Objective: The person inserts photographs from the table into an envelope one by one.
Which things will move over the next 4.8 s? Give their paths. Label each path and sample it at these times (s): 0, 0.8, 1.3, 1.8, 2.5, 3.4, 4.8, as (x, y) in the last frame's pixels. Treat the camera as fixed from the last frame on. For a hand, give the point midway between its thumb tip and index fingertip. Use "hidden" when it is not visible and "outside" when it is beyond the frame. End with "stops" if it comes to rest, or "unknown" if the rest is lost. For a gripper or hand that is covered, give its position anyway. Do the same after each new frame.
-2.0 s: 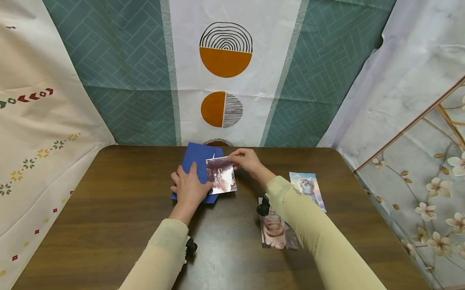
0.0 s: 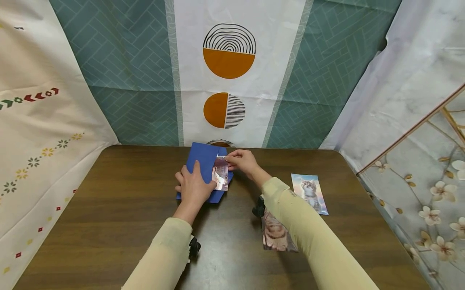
right hand: (224, 159) (224, 158) (218, 157) (218, 158) (218, 155) (232, 153) (283, 185)

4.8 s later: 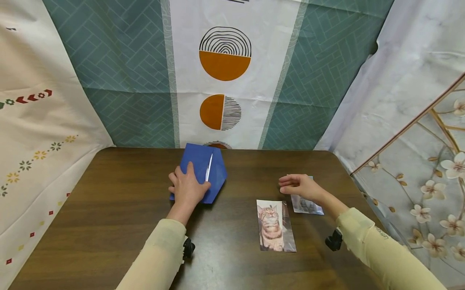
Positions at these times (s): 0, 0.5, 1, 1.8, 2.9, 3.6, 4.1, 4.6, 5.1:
orange cat photo: (275, 226) (275, 226) (275, 226) (276, 227) (267, 198) (243, 188) (233, 190) (228, 187) (226, 179)
right hand: (279, 186) (280, 196) (280, 203) (280, 202) (274, 172) (250, 164) (239, 167) (234, 164) (233, 159)

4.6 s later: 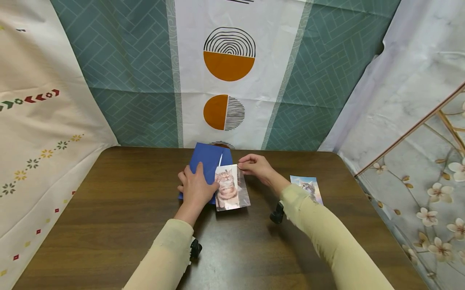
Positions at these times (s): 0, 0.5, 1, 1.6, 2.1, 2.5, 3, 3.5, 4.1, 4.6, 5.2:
orange cat photo: (232, 187) (230, 179) (228, 177) (226, 179) (223, 173) (222, 170) (222, 170) (223, 171) (223, 171) hidden hidden
right hand: (237, 164) (236, 159) (233, 157) (230, 160) (226, 156) (226, 158) (224, 157) (223, 158) (222, 160) (230, 159) (270, 157)

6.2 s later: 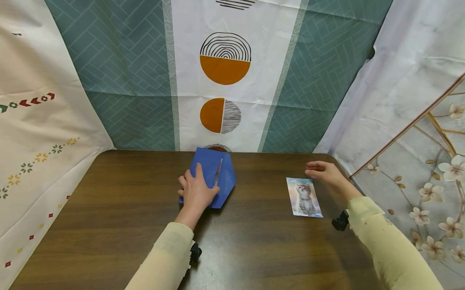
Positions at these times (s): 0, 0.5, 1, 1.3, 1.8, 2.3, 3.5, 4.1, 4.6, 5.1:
gray kitten photo: (304, 197) (304, 197) (304, 198) (303, 201) (303, 199) (292, 190) (256, 185) (242, 193) (236, 186) (233, 179)
right hand: (305, 168) (306, 175) (307, 180) (307, 183) (309, 179) (306, 171) (265, 161) (248, 167) (245, 162) (243, 158)

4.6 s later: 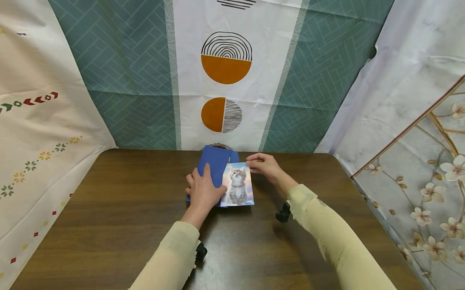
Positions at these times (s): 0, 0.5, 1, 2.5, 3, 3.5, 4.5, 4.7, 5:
gray kitten photo: (237, 184) (234, 178) (229, 176) (229, 177) (230, 172) stops
right hand: (246, 162) (244, 158) (237, 159) (234, 167) (232, 165) stops

